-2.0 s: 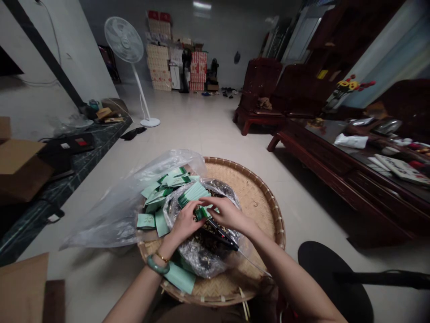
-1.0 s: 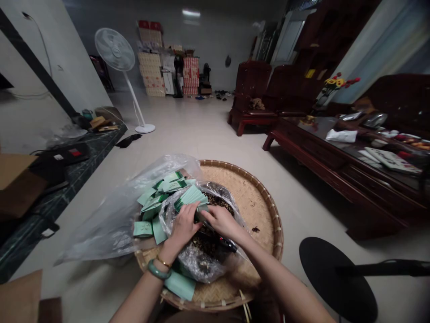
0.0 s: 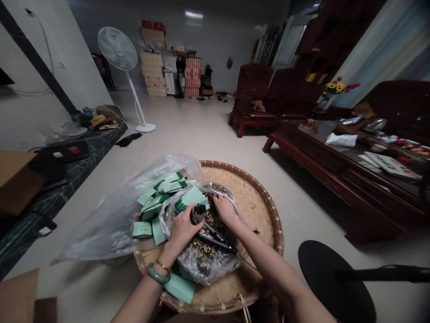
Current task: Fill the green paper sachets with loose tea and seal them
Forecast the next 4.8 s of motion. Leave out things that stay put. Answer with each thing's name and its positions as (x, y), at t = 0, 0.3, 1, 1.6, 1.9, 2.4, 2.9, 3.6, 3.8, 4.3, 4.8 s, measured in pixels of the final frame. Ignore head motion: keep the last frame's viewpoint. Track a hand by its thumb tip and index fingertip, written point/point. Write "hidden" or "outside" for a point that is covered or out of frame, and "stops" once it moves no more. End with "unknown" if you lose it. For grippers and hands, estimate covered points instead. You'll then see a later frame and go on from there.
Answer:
left hand: (201, 218)/(196, 206) (201, 218)/(196, 206) (201, 220)/(198, 205) (201, 219)/(197, 205) (202, 220)/(197, 206) (201, 222)/(200, 209) (201, 222)/(200, 209) (202, 225)/(204, 217) (203, 227)/(205, 218) (204, 224)/(203, 217) (203, 230)/(204, 216)
right hand: (219, 202)/(213, 200) (218, 207)/(213, 203) (207, 210)/(203, 202) (210, 204)/(204, 202) (202, 218)/(197, 210) (204, 211)/(206, 214) (206, 220)/(203, 221) (205, 219)/(206, 214) (206, 221)/(203, 217) (209, 211)/(205, 214) (209, 218)/(203, 219)

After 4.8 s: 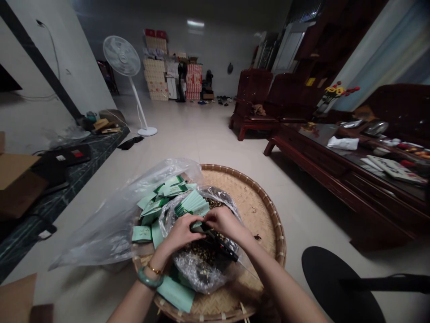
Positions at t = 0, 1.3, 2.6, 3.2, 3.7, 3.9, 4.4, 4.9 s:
left hand: (202, 235)/(204, 221) (204, 210)/(203, 210) (203, 224)/(210, 215) (208, 226)/(209, 216) (208, 228)/(209, 218) (210, 227)/(209, 219) (207, 225)/(207, 217) (205, 226)/(207, 215)
right hand: (209, 222)/(203, 223) (205, 212)/(209, 213) (213, 226)/(212, 226) (211, 219)/(213, 222) (214, 217)/(214, 220) (215, 215)/(215, 220) (225, 205)/(224, 209) (209, 226)/(204, 217)

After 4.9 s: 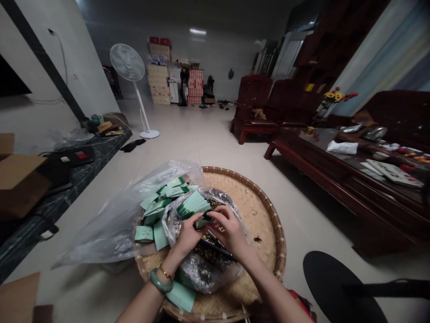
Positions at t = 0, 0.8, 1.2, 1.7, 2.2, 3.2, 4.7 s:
green paper sachet: (203, 221) (205, 221) (203, 224) (211, 235) (208, 236) (200, 224) (209, 235)
black handheld heat sealer: (219, 249) (219, 249) (219, 249) (219, 249) (219, 249) (230, 222) (226, 223)
left hand: (208, 226)/(209, 216) (208, 226)/(210, 217) (208, 228)/(210, 219) (217, 234)/(215, 229) (217, 237)/(214, 232) (207, 232)/(206, 226) (215, 241)/(213, 236)
right hand: (211, 225)/(207, 216) (219, 214)/(210, 212) (210, 236)/(207, 228) (210, 224)/(212, 216) (203, 216)/(210, 221) (228, 232)/(228, 218) (226, 231)/(224, 222)

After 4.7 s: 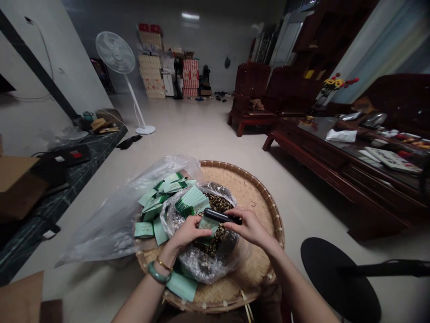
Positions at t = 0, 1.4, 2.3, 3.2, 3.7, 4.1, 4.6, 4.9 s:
green paper sachet: (207, 229) (198, 217) (208, 245) (154, 202) hidden hidden hidden hidden
black handheld heat sealer: (223, 217) (224, 230) (228, 247) (217, 248) (222, 242) (218, 257) (219, 243) (219, 245)
left hand: (214, 234)/(211, 230) (205, 219)/(203, 211) (213, 223)/(213, 226) (153, 189)/(154, 186) (191, 217)/(194, 212) (190, 211)/(191, 210) (189, 211)/(187, 206) (190, 212)/(187, 208)
right hand: (224, 225)/(222, 216) (227, 239)/(227, 225) (215, 227)/(216, 225) (226, 235)/(226, 222) (226, 246)/(223, 228) (225, 261)/(218, 240) (228, 252)/(218, 231) (225, 247)/(219, 229)

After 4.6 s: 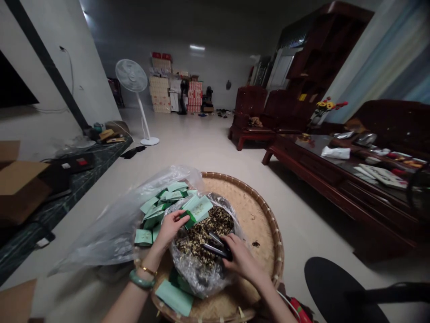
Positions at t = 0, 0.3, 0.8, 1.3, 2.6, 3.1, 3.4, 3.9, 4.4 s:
green paper sachet: (198, 212) (197, 212) (202, 218) (206, 215) (209, 218) (201, 219) (195, 219) stops
left hand: (190, 217)/(188, 213) (191, 219)/(188, 215) (199, 223)/(196, 221) (197, 221)/(197, 219) (204, 226)/(203, 208) (200, 226)/(201, 213) (198, 224)/(194, 211) stops
right hand: (227, 262)/(217, 240) (224, 256)/(218, 237) (214, 212)/(211, 202) (216, 213)/(215, 217) (216, 213)/(206, 222) (215, 203)/(206, 212) (223, 235)/(205, 222) (217, 237)/(208, 232) (216, 239)/(203, 225)

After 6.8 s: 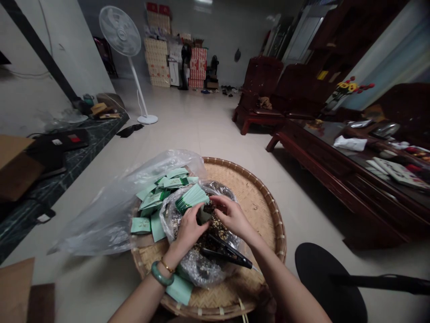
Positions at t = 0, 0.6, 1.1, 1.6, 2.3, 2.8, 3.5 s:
left hand: (206, 219)/(205, 204) (200, 216)/(195, 200) (202, 217)/(196, 201) (206, 219)/(203, 202) stops
right hand: (216, 211)/(208, 200) (208, 228)/(204, 212) (211, 226)/(204, 219) (220, 210)/(215, 205) (214, 210)/(202, 202) (208, 208)/(203, 206) (213, 215)/(206, 207)

